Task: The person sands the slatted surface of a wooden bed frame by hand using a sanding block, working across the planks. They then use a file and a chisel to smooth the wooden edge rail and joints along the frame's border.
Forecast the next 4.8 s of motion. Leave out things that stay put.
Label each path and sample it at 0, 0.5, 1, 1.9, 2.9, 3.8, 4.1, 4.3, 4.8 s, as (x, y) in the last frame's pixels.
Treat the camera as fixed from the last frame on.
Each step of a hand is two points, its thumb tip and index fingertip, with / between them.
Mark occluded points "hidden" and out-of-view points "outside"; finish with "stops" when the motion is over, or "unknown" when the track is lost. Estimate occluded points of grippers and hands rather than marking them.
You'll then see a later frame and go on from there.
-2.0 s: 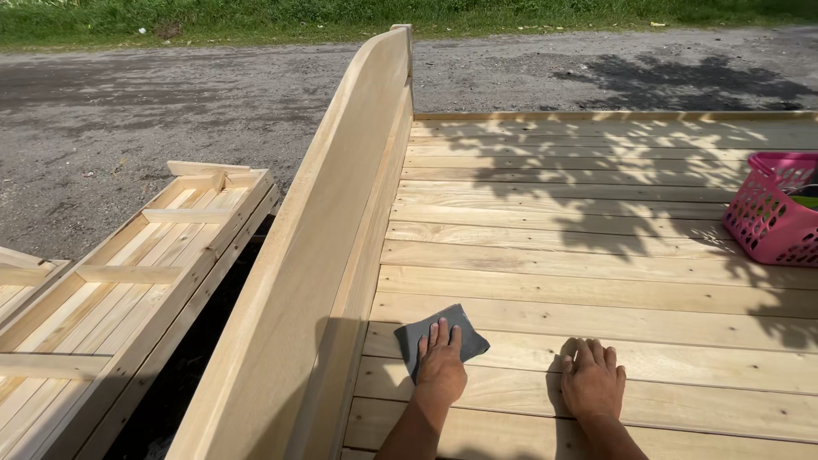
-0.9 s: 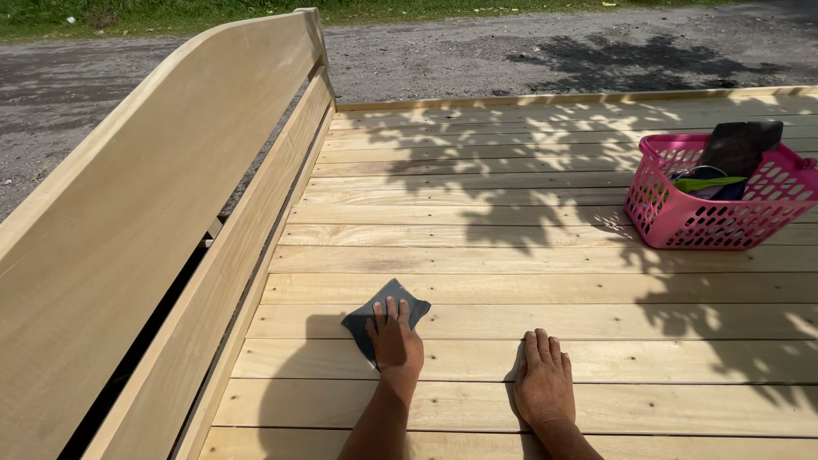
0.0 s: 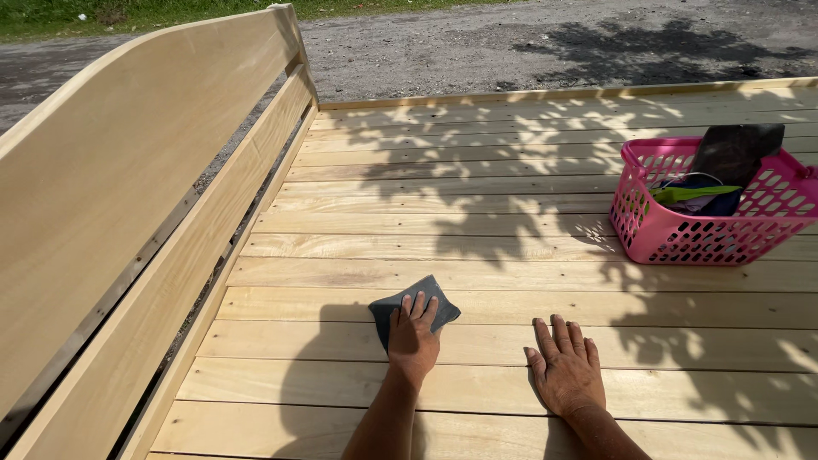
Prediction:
dark gray sandpaper sheet: (413, 313) (424, 308) (392, 303) (337, 291) (483, 397) (605, 420) (446, 417) (574, 426) (543, 425)
left hand: (440, 328)/(432, 298) (444, 326)/(445, 300) (409, 315)/(408, 288) (370, 302)/(365, 274) (514, 406)/(506, 374) (632, 444)/(629, 407) (479, 421)/(472, 387) (610, 454)/(601, 417) (568, 455)/(567, 411)
right hand: (529, 349)/(541, 320) (510, 362)/(527, 334) (490, 353)/(504, 326) (499, 353)/(518, 327) (695, 430)/(698, 394) (707, 459)/(711, 413) outside/(727, 426) outside/(687, 430) outside/(681, 428)

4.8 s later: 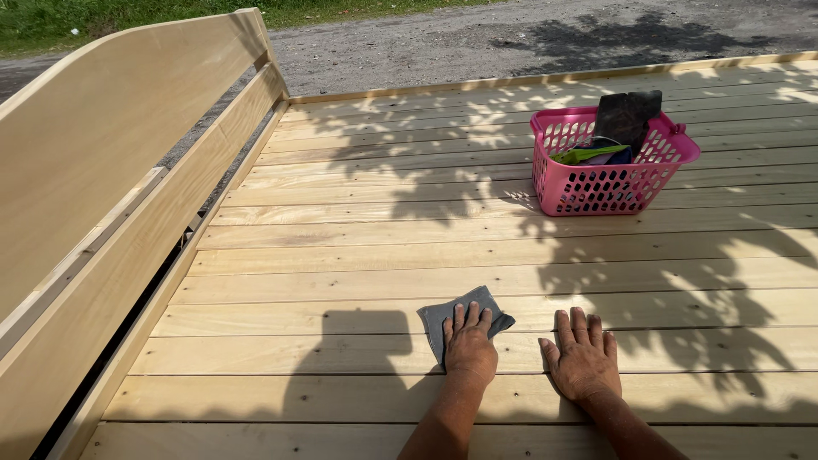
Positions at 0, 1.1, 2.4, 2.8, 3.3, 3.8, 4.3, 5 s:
dark gray sandpaper sheet: (463, 322) (408, 355) (321, 341) (333, 351) (368, 339) (411, 335) (316, 336) (460, 362)
left hand: (480, 340)/(481, 310) (425, 370)/(422, 338) (351, 348)/(340, 319) (356, 363)/(354, 330) (389, 353)/(386, 322) (426, 350)/(425, 322) (338, 340)/(335, 314) (478, 392)/(477, 353)
right hand: (545, 341)/(563, 312) (552, 340)/(564, 311) (546, 335)/(558, 306) (546, 332)/(557, 303) (542, 331)/(553, 302) (539, 329)/(551, 301) stops

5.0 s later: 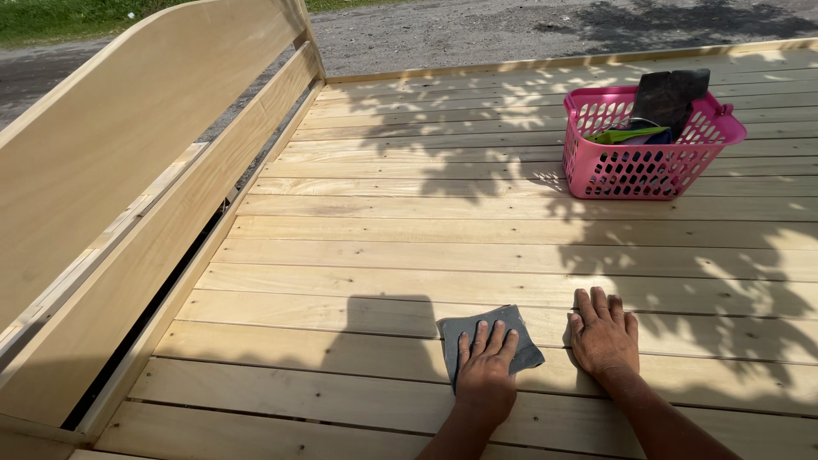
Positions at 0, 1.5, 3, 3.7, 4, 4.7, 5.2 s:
dark gray sandpaper sheet: (488, 344) (528, 380) (571, 382) (478, 383) (497, 384) (344, 391) (405, 382)
left hand: (505, 374)/(507, 336) (566, 391)/(549, 354) (600, 399)/(587, 360) (514, 384)/(496, 355) (529, 407)/(527, 378) (380, 394)/(382, 370) (426, 395)/(434, 362)
right hand: (573, 316)/(583, 290) (739, 354)/(722, 329) (757, 341)/(731, 319) (705, 351)/(691, 332) (642, 364)/(626, 345) (593, 381)/(591, 352) (587, 384)/(587, 351)

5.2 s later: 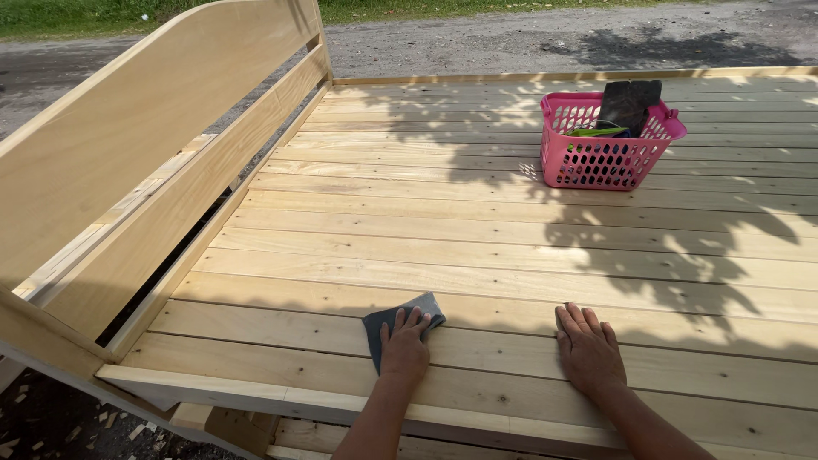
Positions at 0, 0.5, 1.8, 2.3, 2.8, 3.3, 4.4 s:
dark gray sandpaper sheet: (403, 327) (372, 321) (318, 342) (303, 332) (317, 320) (366, 311) (541, 333)
left hand: (421, 338)/(428, 312) (396, 327)/(397, 306) (342, 344)/(333, 318) (328, 337)/(319, 314) (344, 324)/(335, 299) (403, 316)/(389, 289) (584, 331)/(565, 307)
right hand: (560, 333)/(562, 307) (561, 333)/(564, 307) (561, 335)/(563, 308) (563, 336)/(563, 309) (562, 336)/(563, 309) (614, 336)/(621, 312) outside

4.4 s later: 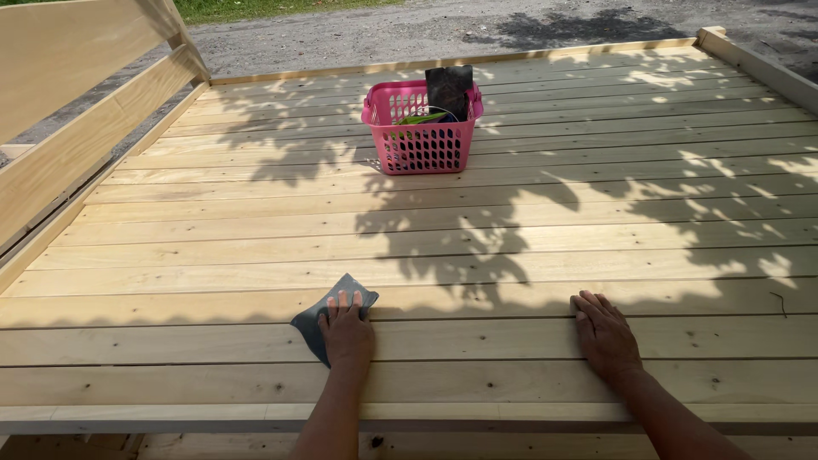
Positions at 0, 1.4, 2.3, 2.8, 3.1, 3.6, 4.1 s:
dark gray sandpaper sheet: (334, 316) (466, 279) (354, 240) (366, 217) (477, 214) (501, 214) (481, 205)
left hand: (374, 309)/(361, 289) (481, 290)/(483, 264) (382, 239)/(374, 221) (393, 219)/(387, 202) (491, 223)/(493, 206) (519, 223)/(520, 204) (504, 207)/(495, 191)
right hand: (582, 311)/(578, 293) (554, 279)/(566, 253) (524, 255)/(536, 231) (542, 243)/(556, 221) (541, 244)/(556, 223) (556, 235)/(567, 216) (582, 233)/(592, 213)

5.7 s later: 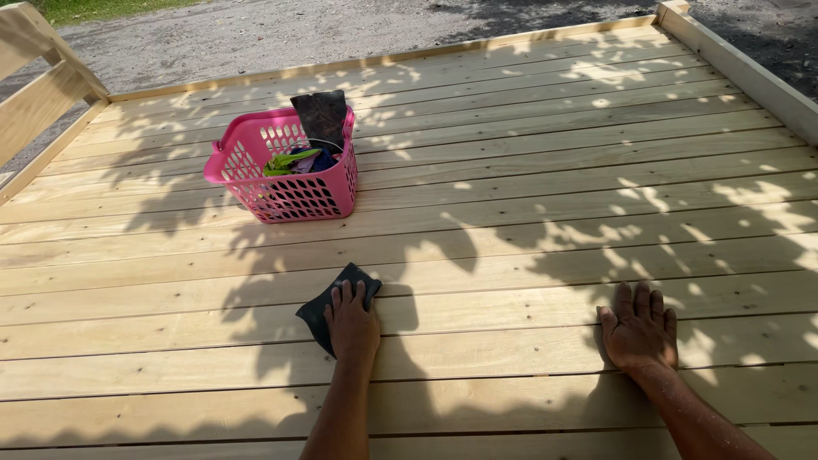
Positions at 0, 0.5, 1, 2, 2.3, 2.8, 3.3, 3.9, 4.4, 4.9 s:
dark gray sandpaper sheet: (337, 304) (288, 338) (302, 361) (253, 372) (273, 377) (222, 370) (138, 369) (80, 386) (39, 421) (69, 415)
left hand: (382, 303)/(369, 278) (333, 326)/(321, 305) (340, 362)/(326, 330) (280, 378)/(274, 347) (293, 390)/(294, 356) (254, 373)/(252, 349) (171, 361)/(168, 340) (104, 396)/(110, 364) (53, 443)/(76, 412) (91, 443)/(98, 409)
right hand: (602, 306)/(626, 280) (548, 323)/(562, 290) (548, 320)/(563, 288) (423, 341)/(434, 306) (350, 349)/(360, 315) (312, 353)/(322, 321) (291, 342)/(306, 314) (136, 364)/(161, 338) outside outside

